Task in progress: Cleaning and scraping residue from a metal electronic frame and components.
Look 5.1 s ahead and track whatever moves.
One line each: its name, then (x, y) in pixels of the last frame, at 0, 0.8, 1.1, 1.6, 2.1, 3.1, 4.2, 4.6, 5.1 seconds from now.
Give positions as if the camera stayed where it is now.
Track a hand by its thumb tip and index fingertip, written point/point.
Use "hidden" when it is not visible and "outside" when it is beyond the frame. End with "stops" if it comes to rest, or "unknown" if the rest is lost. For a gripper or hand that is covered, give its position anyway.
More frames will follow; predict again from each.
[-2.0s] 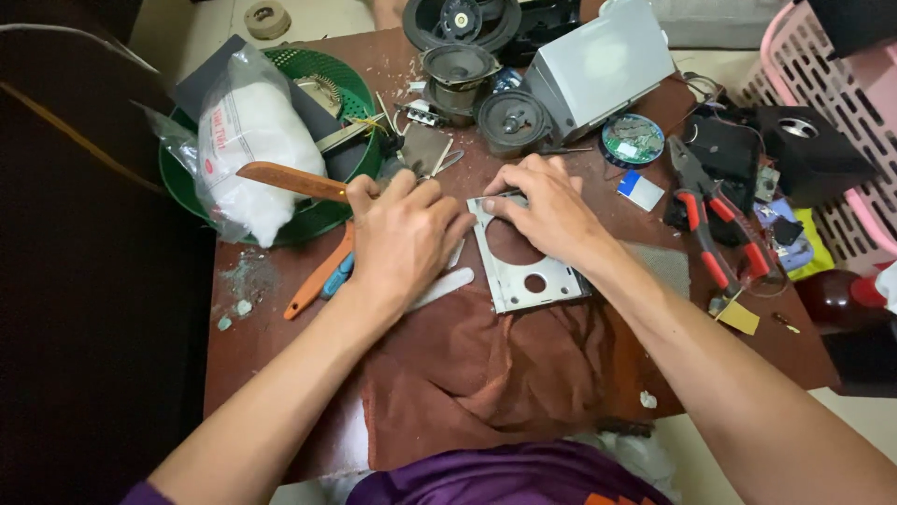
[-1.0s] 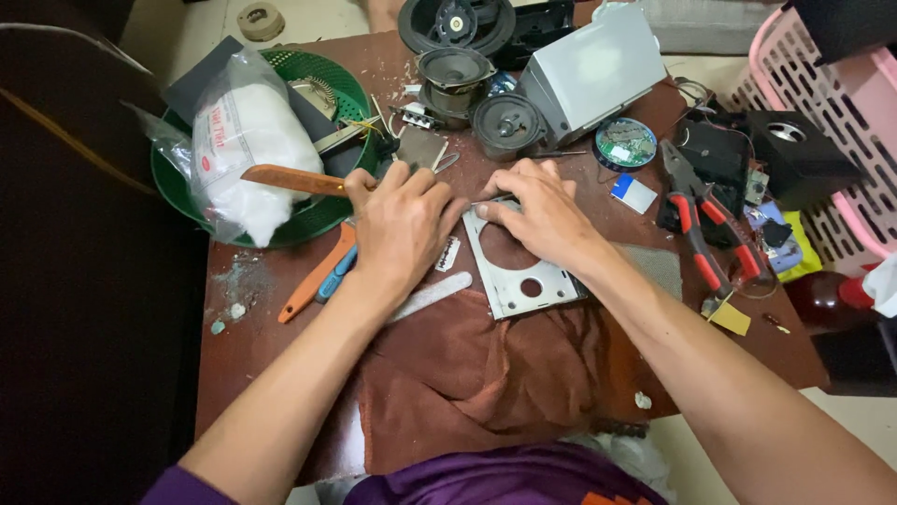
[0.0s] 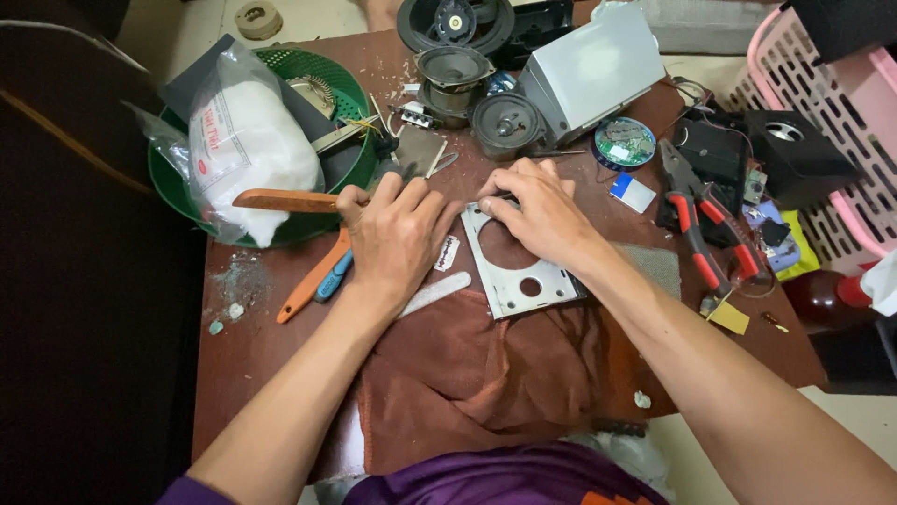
wooden-handled knife: (328, 203) (326, 220) (327, 216) (326, 235) (326, 233) (328, 213) stops
left hand: (460, 204)/(439, 216) (447, 225)/(438, 228) (453, 222)/(445, 223) (451, 237)/(445, 236) (451, 234)/(445, 237) (444, 207)/(437, 211) (450, 212)/(446, 214) (450, 213)/(444, 217) (448, 222)/(444, 224)

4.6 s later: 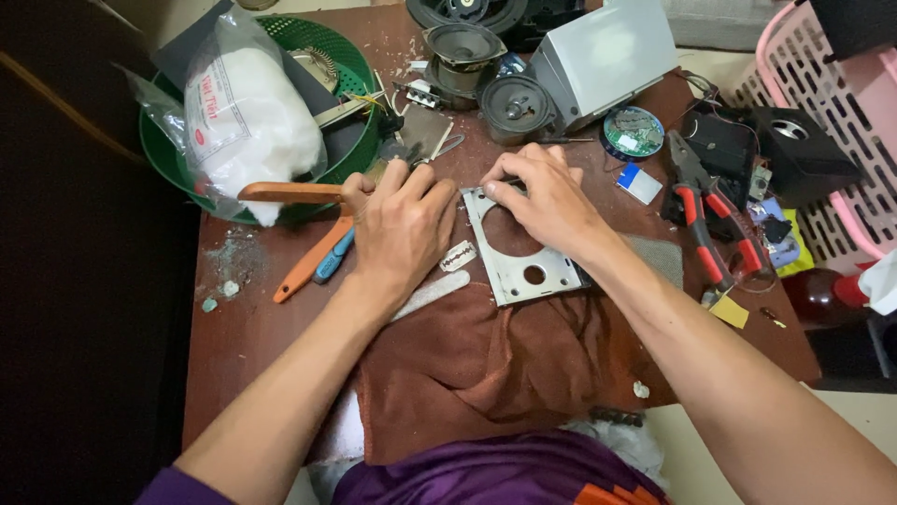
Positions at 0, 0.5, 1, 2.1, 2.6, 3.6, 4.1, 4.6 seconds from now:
wooden-handled knife: (332, 194) (329, 195) (326, 200) (329, 195) (332, 195) (331, 221) (328, 222) (323, 216)
left hand: (454, 196)/(448, 200) (453, 205)/(449, 207) (451, 210)/(447, 210) (455, 205)/(452, 200) (455, 198)/(451, 197) (454, 224)/(454, 220) (453, 226)/(453, 222) (447, 218)/(447, 210)

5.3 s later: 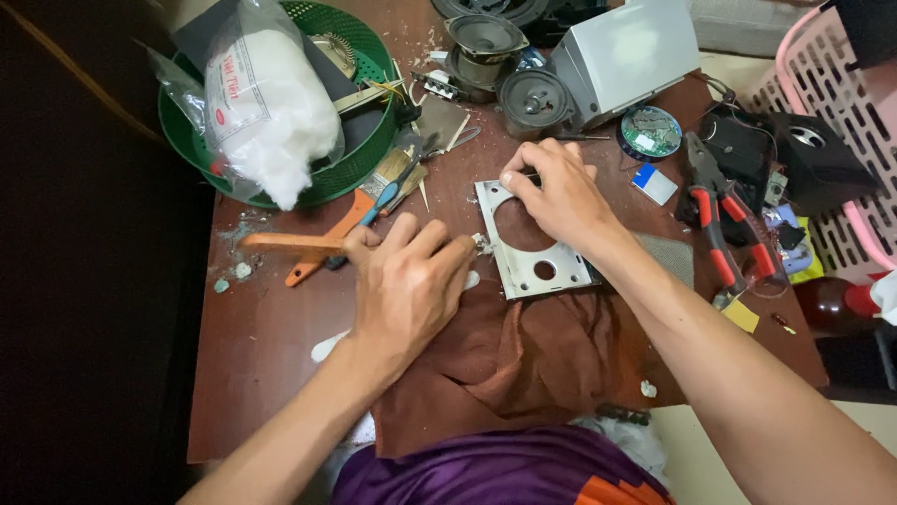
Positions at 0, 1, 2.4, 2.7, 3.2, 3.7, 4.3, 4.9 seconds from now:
wooden-handled knife: (334, 245) (340, 199) (338, 227) (337, 238) (346, 191) (354, 218) (346, 251) (348, 217)
left hand: (466, 263)/(469, 252) (465, 212)/(465, 206) (467, 237)/(470, 234) (469, 248)/(469, 242) (469, 194)/(467, 192) (485, 234)/(483, 232) (486, 264)/(483, 259) (477, 235)/(475, 232)

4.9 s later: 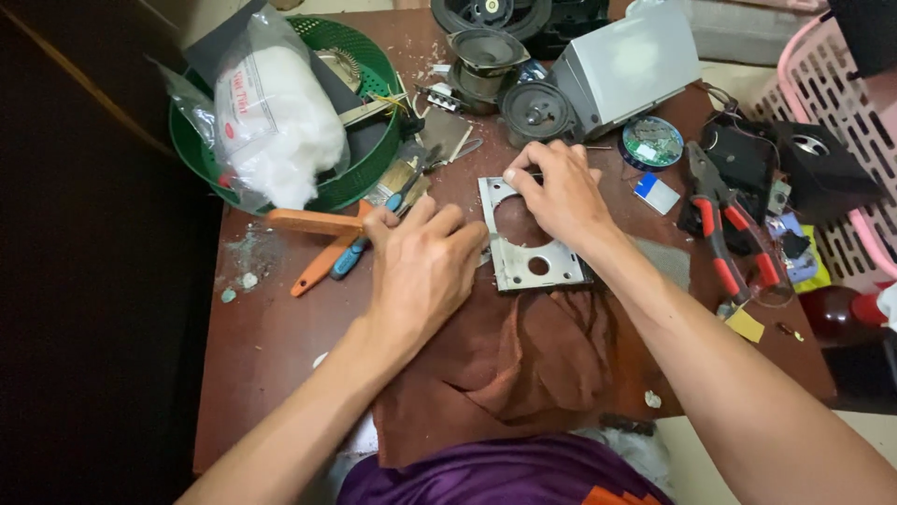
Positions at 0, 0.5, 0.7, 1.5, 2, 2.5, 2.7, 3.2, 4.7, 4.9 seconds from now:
wooden-handled knife: (355, 226) (352, 269) (345, 256) (360, 245) (359, 231) (348, 252) (332, 275) (354, 240) (360, 201) (347, 245)
left hand: (481, 243)/(479, 240) (487, 287)/(487, 280) (486, 253)/(484, 246) (490, 256)/(488, 257) (488, 246)/(484, 242) (478, 254)/(478, 247) (458, 283)/(456, 274) (483, 255)/(485, 259) (476, 211)/(474, 212) (476, 268)/(481, 263)

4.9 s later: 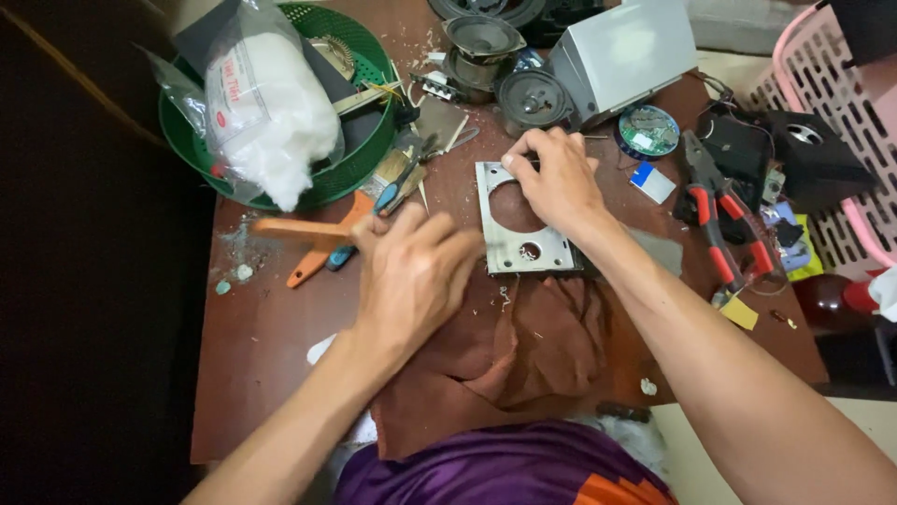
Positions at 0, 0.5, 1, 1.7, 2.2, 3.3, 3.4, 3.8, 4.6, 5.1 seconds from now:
wooden-handled knife: (342, 234) (343, 267) (405, 183) (366, 218) (349, 248) (395, 239) stops
metal frame with round holes: (527, 231) (534, 230) (541, 247) (528, 244) (525, 230) stops
blue toothbrush: (378, 208) (378, 208) (378, 208) (378, 208) (378, 208) (499, 220) (503, 204) (501, 192) (485, 197) (474, 201)
left hand: (473, 257)/(477, 252) (464, 213)/(457, 209) (496, 196)/(500, 203) (454, 205)/(458, 198) (437, 211)/(447, 197) (463, 264)/(480, 241) (471, 262)/(487, 235) (484, 238)/(485, 229) (486, 251)/(506, 228) (459, 239)/(483, 212)
right hand: (507, 162)/(514, 163) (552, 194)/(549, 169) (555, 210)/(560, 184) (553, 212)/(562, 185) (555, 185)/(580, 165) (563, 199)/(598, 174) (562, 194)/(595, 173) (559, 198)/(589, 176) stops

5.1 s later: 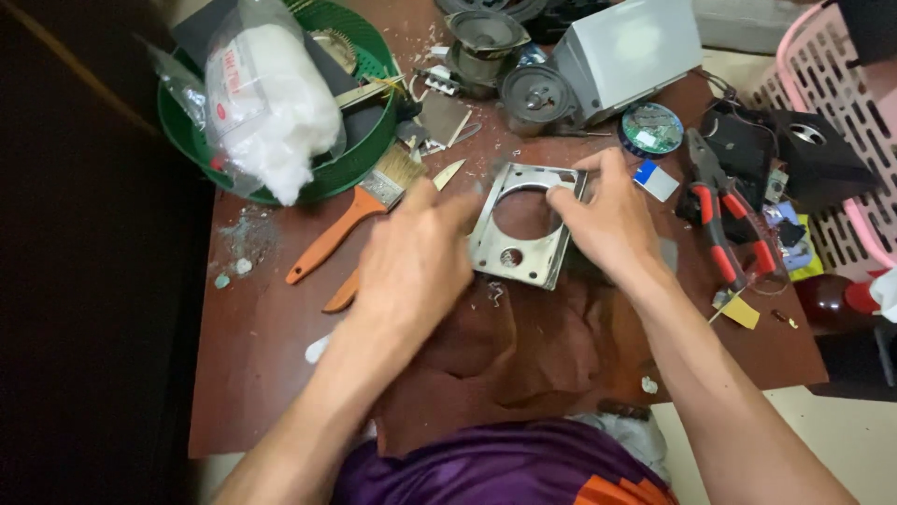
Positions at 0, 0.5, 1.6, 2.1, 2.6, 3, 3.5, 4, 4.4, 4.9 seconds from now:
metal frame with round holes: (526, 229) (514, 223) (519, 207) (504, 199) (504, 199) (504, 199) (488, 195) (493, 202) stops
blue toothbrush: (474, 196) (392, 191) (381, 187) stops
gray rectangular power bank: (619, 257) (586, 253) (644, 241) (672, 237) (636, 217) (595, 204) (641, 232) stops
brown cloth: (498, 358) (498, 358) (498, 358) (498, 358) (513, 331) (506, 345) (499, 355) stops
left hand: (458, 235)/(481, 208) (419, 224)/(413, 185) (459, 149)/(460, 164) (471, 133)/(462, 135) (549, 316)/(535, 285) (491, 292)/(486, 279) (416, 200)/(406, 180) (389, 198)/(382, 172) (359, 211)/(359, 190) (367, 207)/(350, 195)
right hand: (556, 192)/(584, 170) (577, 301)/(578, 205) (626, 271)/(667, 199) (664, 264)/(686, 197) (625, 240)/(655, 178) (577, 225)/(605, 160) (461, 236)/(494, 159) (461, 258)/(496, 166) (470, 189)/(485, 156) (536, 143)/(542, 146)

